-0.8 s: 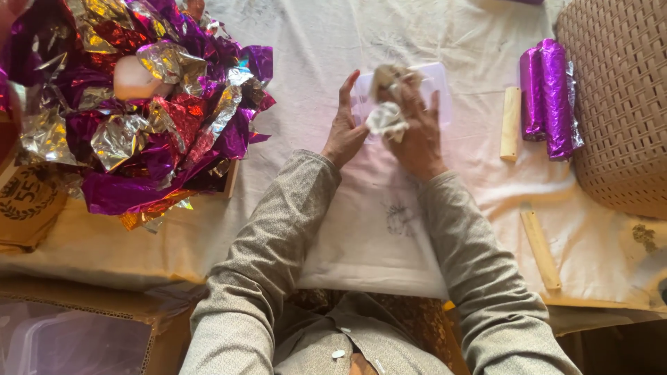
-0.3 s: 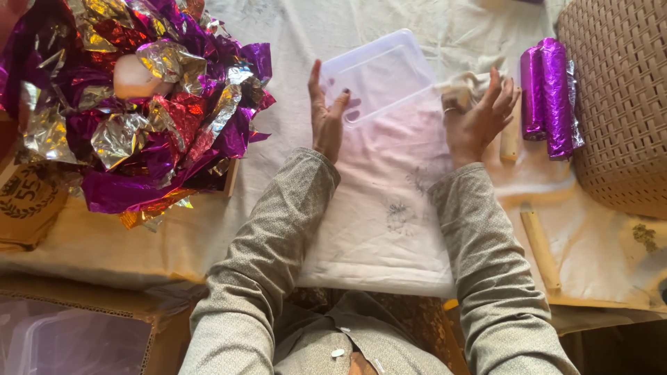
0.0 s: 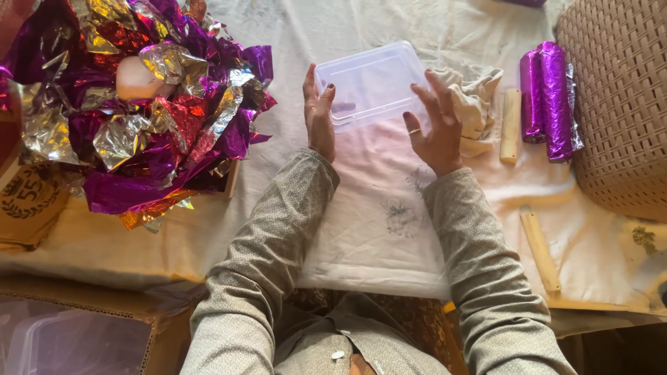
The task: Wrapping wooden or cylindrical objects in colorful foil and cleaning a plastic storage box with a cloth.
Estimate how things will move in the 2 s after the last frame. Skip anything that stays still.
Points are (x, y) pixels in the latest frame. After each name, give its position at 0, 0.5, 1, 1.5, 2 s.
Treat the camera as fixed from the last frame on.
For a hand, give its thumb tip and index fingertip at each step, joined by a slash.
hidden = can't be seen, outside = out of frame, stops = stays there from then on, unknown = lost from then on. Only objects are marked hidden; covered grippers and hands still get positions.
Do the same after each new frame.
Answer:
clear plastic box with hinged lid: (372, 85) (376, 91) (413, 98) (411, 121) (378, 102)
left hand: (332, 87)/(308, 62) (365, 100)/(318, 56) (387, 120)/(357, 59) (376, 113)/(378, 82) (356, 111)/(333, 66)
right hand: (414, 107)/(422, 82) (417, 104)/(419, 91) (477, 86)/(469, 79) (481, 85)/(464, 85) (434, 107)/(443, 93)

